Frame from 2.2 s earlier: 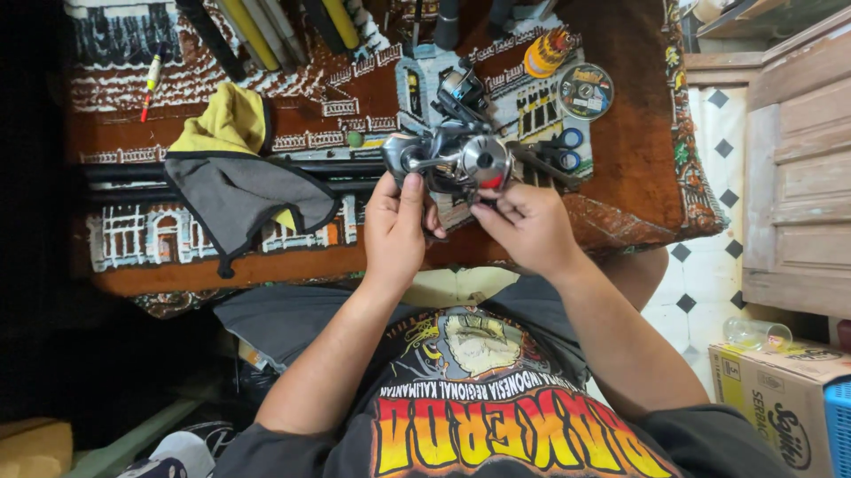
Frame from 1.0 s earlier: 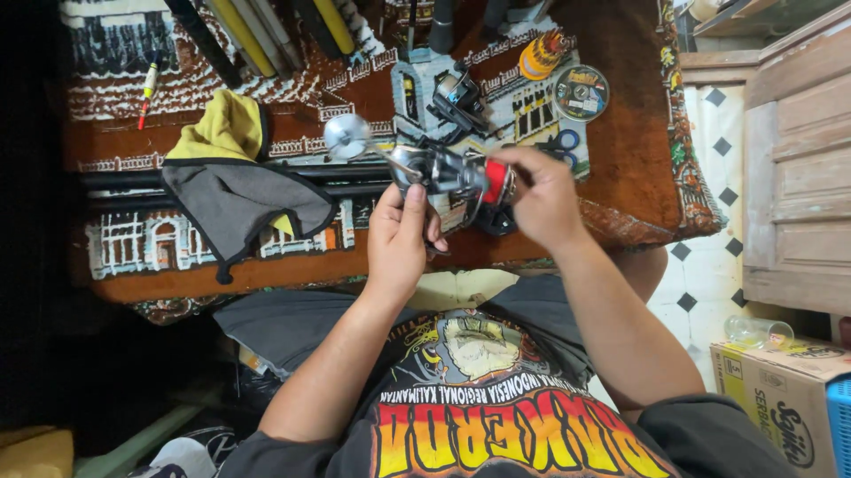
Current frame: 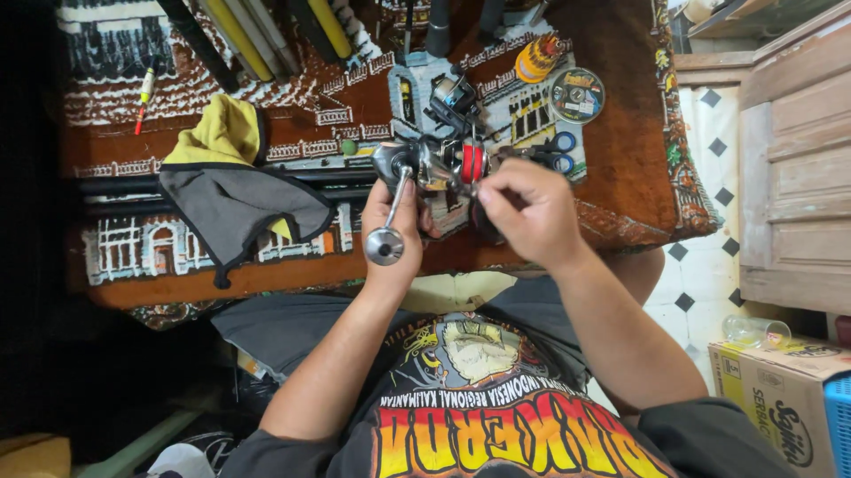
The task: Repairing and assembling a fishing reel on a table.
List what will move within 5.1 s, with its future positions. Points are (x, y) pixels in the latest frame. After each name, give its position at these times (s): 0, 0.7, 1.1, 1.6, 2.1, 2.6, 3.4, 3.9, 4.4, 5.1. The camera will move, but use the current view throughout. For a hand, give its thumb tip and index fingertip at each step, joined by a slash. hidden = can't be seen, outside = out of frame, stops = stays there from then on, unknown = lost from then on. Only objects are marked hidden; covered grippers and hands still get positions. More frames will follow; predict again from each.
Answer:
silver spinning fishing reel with red line: (433, 165) (433, 161) (445, 168) (443, 171) (441, 168) (433, 158) (447, 186) (423, 144) (427, 146) (427, 156)
left hand: (407, 180)/(419, 192) (402, 181)/(416, 189) (415, 183)/(428, 194) (413, 186)/(428, 192) (408, 188)/(421, 196) (401, 179)/(419, 193) (414, 202)/(426, 221) (396, 161)/(408, 176) (394, 167)/(406, 182) (390, 174)/(407, 183)
right hand: (479, 193)/(476, 200) (473, 199)/(466, 205) (493, 140)/(493, 129) (494, 150)/(499, 158) (485, 171)/(489, 187) (487, 151)/(481, 149) (499, 150)/(497, 153) (468, 179)/(470, 187) (468, 195)/(459, 187) (454, 185)/(464, 181)

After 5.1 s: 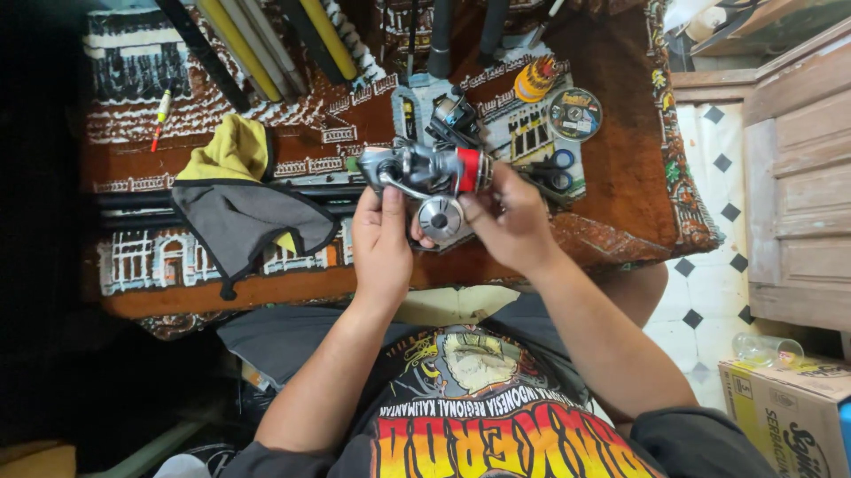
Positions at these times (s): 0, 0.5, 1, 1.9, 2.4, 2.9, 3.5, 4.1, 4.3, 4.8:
silver spinning fishing reel with red line: (425, 170) (431, 177) (423, 168) (436, 179) (425, 174) (423, 169) (421, 172) (423, 177) (434, 185) (421, 178)
left hand: (390, 187)/(406, 195) (401, 195)/(415, 200) (390, 190)/(406, 198) (403, 196)/(415, 209) (398, 188)/(408, 197) (389, 188)/(401, 194) (390, 189)/(404, 197) (395, 192)/(409, 201) (409, 202)/(424, 212) (394, 195)/(409, 205)
right hand: (453, 197)/(462, 193) (490, 184)/(498, 187) (453, 215)/(469, 218) (489, 135)/(487, 146) (471, 185)/(481, 188) (453, 219)/(467, 221) (456, 229)/(467, 229) (457, 200)/(462, 198) (480, 155)/(474, 150) (472, 155)/(471, 160)

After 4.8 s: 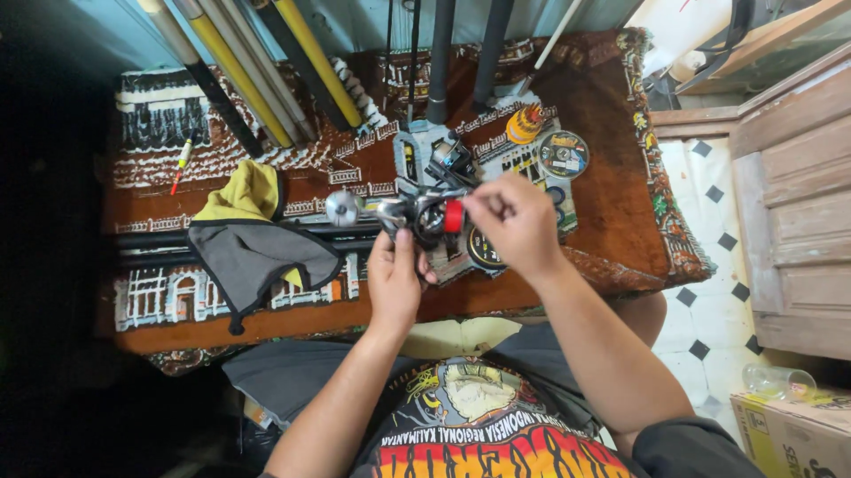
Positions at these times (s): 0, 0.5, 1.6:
right hand: (469, 194)/(469, 199) (463, 215)/(470, 213) (475, 229)/(477, 225)

